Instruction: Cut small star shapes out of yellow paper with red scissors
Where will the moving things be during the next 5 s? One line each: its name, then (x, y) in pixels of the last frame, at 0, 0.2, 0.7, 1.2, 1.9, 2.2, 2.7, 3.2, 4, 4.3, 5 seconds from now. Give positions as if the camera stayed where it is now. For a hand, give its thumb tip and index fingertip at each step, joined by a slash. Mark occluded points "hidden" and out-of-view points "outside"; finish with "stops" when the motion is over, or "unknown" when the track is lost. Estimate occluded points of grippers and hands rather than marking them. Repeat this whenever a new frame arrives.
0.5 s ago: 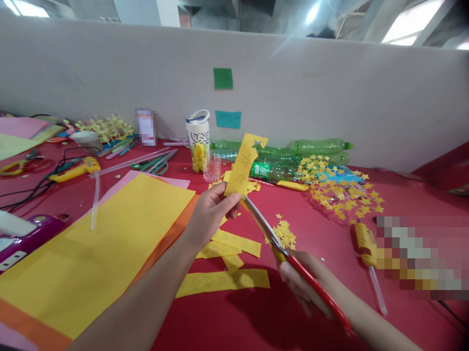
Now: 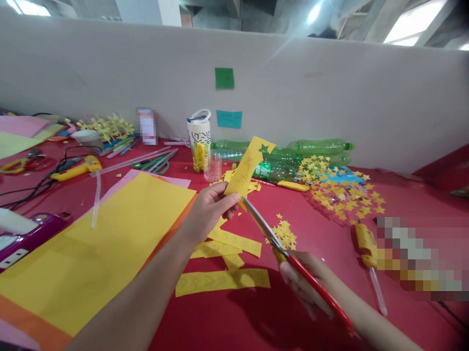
yellow paper strip with star cutouts: (248, 169) (247, 169) (246, 170) (238, 171) (231, 175) (232, 174) (257, 170) (265, 174) (271, 187) (271, 194) (268, 198)
left hand: (240, 195)/(238, 203) (239, 195)/(236, 203) (239, 195)/(237, 203) (244, 198)/(246, 206) (250, 201)/(253, 205) (248, 200)/(251, 206) (242, 193)/(245, 198) (241, 194)/(241, 200) (243, 199)/(241, 207) (243, 200)/(239, 205) (240, 200)/(234, 205)
right hand: (272, 265)/(292, 282) (270, 267)/(293, 282) (270, 269)/(293, 283) (278, 260)/(287, 281) (276, 257)/(286, 280) (273, 259)/(289, 279) (271, 264)/(290, 280) (271, 268)/(289, 280) (279, 259)/(290, 280) (278, 261)/(293, 281) (274, 262)/(294, 283)

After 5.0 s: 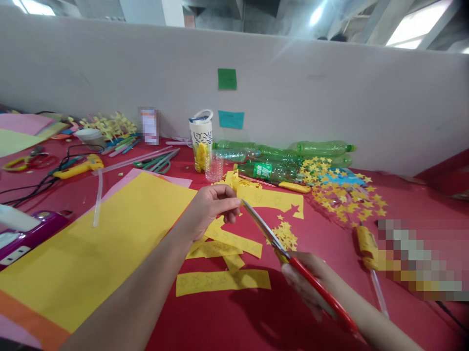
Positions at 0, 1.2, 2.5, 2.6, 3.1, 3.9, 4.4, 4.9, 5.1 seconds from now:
yellow paper strip with star cutouts: (270, 199) (267, 178) (278, 204) (276, 208) (271, 210) (257, 212) (255, 214) (250, 212) (249, 212)
left hand: (242, 201)/(236, 206) (248, 205)/(248, 208) (242, 197)/(240, 204) (242, 196)/(241, 201) (243, 197)/(243, 203) (242, 197)/(241, 206) (242, 200)/(240, 209) stops

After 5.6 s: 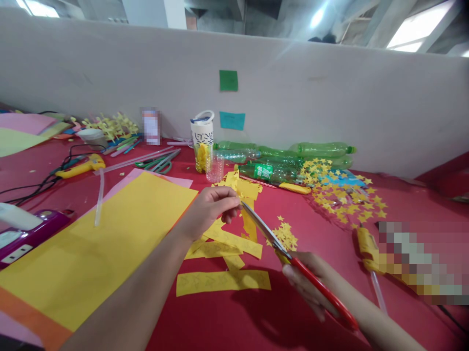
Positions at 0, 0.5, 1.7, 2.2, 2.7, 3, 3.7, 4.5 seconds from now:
red-handled scissors: (289, 257) (289, 256) (288, 260) (288, 259) (312, 221) (317, 223) (342, 212) (300, 248)
yellow paper strip with star cutouts: (249, 213) (262, 212) (270, 205) (257, 218) (265, 242) (286, 264) (301, 232) (244, 197)
small yellow paper star: hidden hidden hidden (243, 202) (260, 219) hidden hidden hidden
left hand: (240, 200)/(238, 210) (242, 199)/(241, 212) (245, 208)/(247, 221) (245, 208)/(247, 221) (254, 222)/(250, 235) (271, 224)/(267, 237) (283, 225)/(275, 235) (246, 198)/(247, 210)
right hand: (279, 265)/(297, 284) (281, 266)/(292, 282) (279, 267)/(289, 284) (271, 273)/(293, 282) (285, 246)/(295, 235) (292, 245)/(301, 239) (312, 224)/(322, 225) (284, 256)/(299, 266)

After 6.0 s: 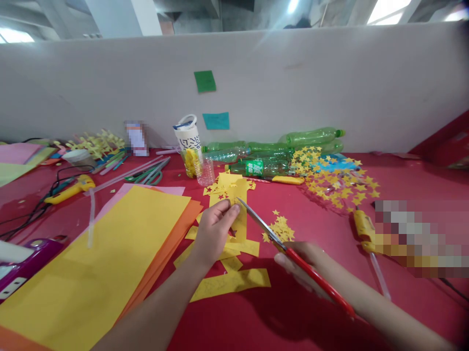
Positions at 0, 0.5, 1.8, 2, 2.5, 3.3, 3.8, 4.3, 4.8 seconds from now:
yellow paper strip with star cutouts: (239, 207) (239, 207) (239, 208) (239, 207) (246, 211) (239, 204) (239, 205) (239, 205) (229, 192)
left hand: (240, 205)/(235, 221) (240, 205)/(230, 224) (240, 206)/(240, 221) (240, 205)/(239, 222) (236, 205)/(237, 221) (239, 208)/(241, 217) (240, 208)/(242, 217) (238, 209)/(241, 220) (230, 201)/(229, 208)
right hand: (269, 260)/(298, 274) (267, 260)/(297, 273) (269, 259)/(297, 272) (269, 259)/(297, 270) (269, 257)/(290, 275) (271, 260)/(291, 279) (266, 259)/(290, 280) (267, 258)/(292, 277) (265, 264)/(294, 278)

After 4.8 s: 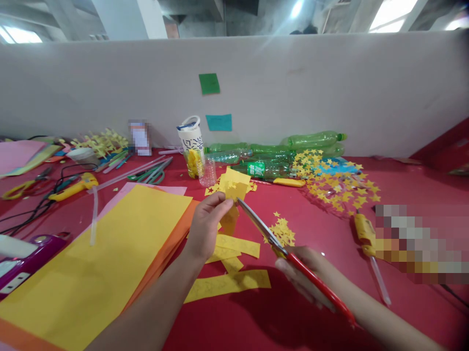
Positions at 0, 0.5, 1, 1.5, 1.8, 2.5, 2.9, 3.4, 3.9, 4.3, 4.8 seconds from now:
red-handled scissors: (287, 255) (286, 255) (293, 247) (285, 258) (284, 260) (285, 258) (285, 258) (286, 254) stops
yellow paper strip with star cutouts: (232, 193) (233, 198) (244, 188) (226, 201) (226, 200) (227, 202) (227, 202) (228, 200) (233, 198) (236, 200) (237, 209)
left hand: (233, 201)/(231, 209) (233, 200)/(233, 205) (260, 217)/(263, 228) (229, 201)/(233, 215) (228, 203)/(234, 218) (231, 204)/(236, 220) (231, 204)/(237, 220) (231, 202)/(237, 210) (224, 193)/(228, 195) (233, 199)/(233, 206) (237, 204)/(232, 213)
right hand: (267, 265)/(295, 280) (267, 260)/(293, 280) (280, 248)/(290, 280) (266, 269)/(292, 282) (272, 266)/(290, 285) (266, 265)/(292, 283) (265, 266)/(290, 283) (266, 262)/(292, 276) (269, 257)/(297, 273) (270, 258)/(295, 276) (275, 259)/(295, 277)

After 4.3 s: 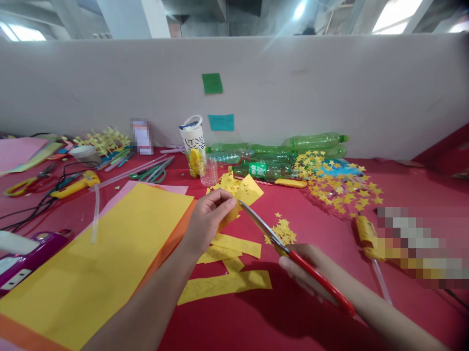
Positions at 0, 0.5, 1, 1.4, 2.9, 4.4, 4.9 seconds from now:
yellow paper strip with star cutouts: (238, 200) (239, 209) (236, 210) (242, 211) hidden (231, 198) (231, 198)
right hand: (272, 258)/(296, 277) (277, 259)/(296, 278) (276, 258)/(291, 282) (269, 258)/(287, 285) (281, 257)/(298, 288) (275, 265)/(292, 283) (273, 259)/(293, 283)

